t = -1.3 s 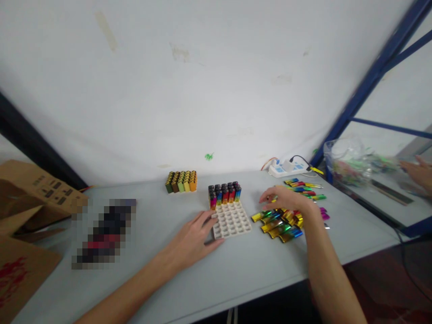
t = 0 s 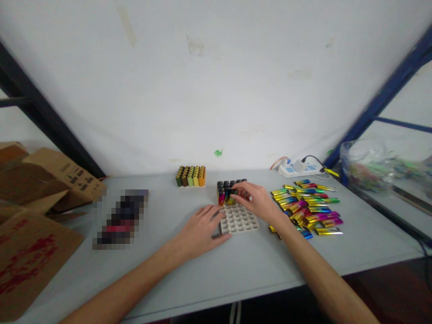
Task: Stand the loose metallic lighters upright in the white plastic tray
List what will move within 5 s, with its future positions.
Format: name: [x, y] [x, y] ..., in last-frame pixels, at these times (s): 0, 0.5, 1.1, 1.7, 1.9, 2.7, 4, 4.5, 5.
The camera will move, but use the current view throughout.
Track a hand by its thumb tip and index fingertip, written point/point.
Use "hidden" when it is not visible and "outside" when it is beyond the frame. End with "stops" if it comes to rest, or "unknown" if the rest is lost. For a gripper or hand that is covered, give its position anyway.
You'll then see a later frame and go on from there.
green and gold metallic lighter: hidden hidden hidden [266, 194] [265, 190] [245, 192] [235, 196] stops
green and gold metallic lighter: hidden hidden hidden hidden hidden hidden hidden [287, 186] [262, 185]
right hand: [232, 196]/[231, 190] [233, 194]/[227, 188] [266, 179]/[261, 177] [259, 192]/[263, 184] [259, 191]/[257, 181] [245, 190]/[245, 187] [242, 190]/[236, 186] [288, 189]/[283, 184] [259, 187]/[255, 184]

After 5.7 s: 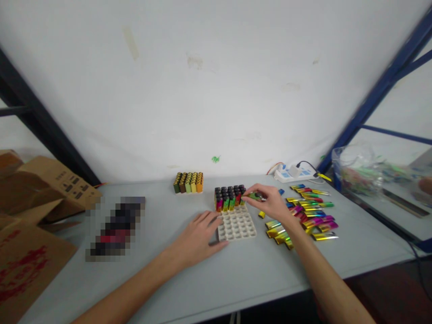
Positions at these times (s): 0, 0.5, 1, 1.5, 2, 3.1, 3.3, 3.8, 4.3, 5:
green and gold metallic lighter: [254, 196] [243, 202] [242, 201] [239, 202] stops
blue and gold metallic lighter: hidden [278, 194] [278, 194] [278, 194] [278, 194] [278, 194] [278, 194] [278, 194] [278, 194] [264, 185]
right hand: [244, 198]/[245, 197] [237, 203]/[240, 198] [238, 202]/[241, 196] [238, 199]/[241, 198] [241, 198]/[241, 196] [241, 198]/[237, 193] [242, 198]/[237, 194] [244, 199]/[239, 194] [275, 183]/[273, 179] [261, 184]/[261, 175]

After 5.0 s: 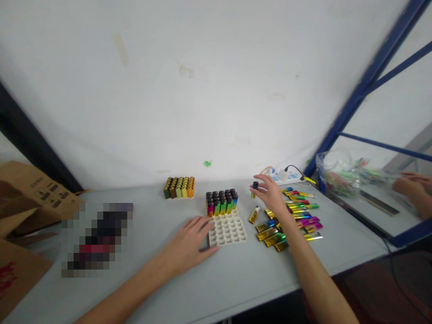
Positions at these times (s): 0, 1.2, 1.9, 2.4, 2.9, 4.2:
blue and gold metallic lighter: [254, 189] [237, 203] stops
gold metallic lighter: [254, 214] [254, 214] [254, 214] [255, 207] [240, 203] [211, 210]
right hand: [251, 187]/[252, 179] [235, 203]/[239, 198] [251, 197]/[255, 198] [247, 206]/[246, 203] [241, 203]/[241, 199] [248, 183]/[245, 184]

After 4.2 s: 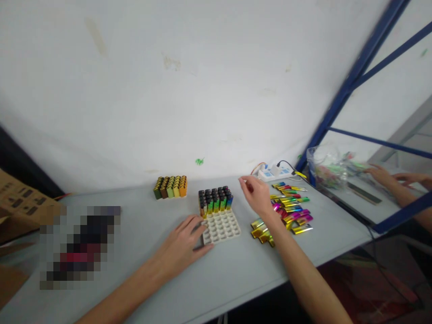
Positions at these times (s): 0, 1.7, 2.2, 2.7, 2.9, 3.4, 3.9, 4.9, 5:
green and gold metallic lighter: hidden [262, 212] [258, 213] [252, 213] [245, 201] [216, 210] [213, 210] stops
right hand: [241, 181]/[239, 182] [263, 194]/[264, 190] [258, 190]/[257, 186] [251, 215]/[253, 213] [243, 202]/[242, 201] [210, 214]/[214, 208] [210, 213]/[212, 204] [209, 217]/[210, 211] [208, 218]/[209, 207]

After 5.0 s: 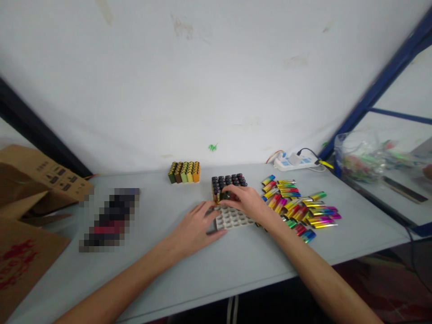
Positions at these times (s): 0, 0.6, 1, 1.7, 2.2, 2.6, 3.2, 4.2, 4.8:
blue and gold metallic lighter: hidden hidden [305, 238] [296, 218] [264, 194] [240, 188] [236, 193] [230, 194] [231, 194]
right hand: [220, 204]/[221, 193] [263, 171]/[260, 172] [302, 235]/[293, 224] [293, 226]/[284, 216] [268, 200]/[258, 191] [237, 191]/[237, 187] [234, 196]/[234, 190] [224, 193]/[235, 192] [248, 192]/[251, 191]

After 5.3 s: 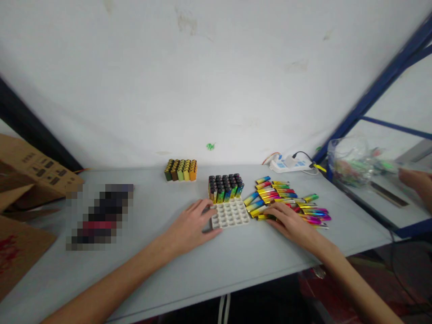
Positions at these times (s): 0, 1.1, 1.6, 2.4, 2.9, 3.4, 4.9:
green and gold metallic lighter: [267, 216] [238, 192] [234, 192] stops
blue and gold metallic lighter: hidden hidden hidden [251, 195] [251, 195] [253, 185] [241, 193]
right hand: [269, 221]/[261, 215] [235, 196]/[237, 187] [239, 193]/[236, 186] [239, 192]/[235, 191] [253, 186]/[249, 184] [253, 188]/[251, 184] [247, 187]/[247, 185]

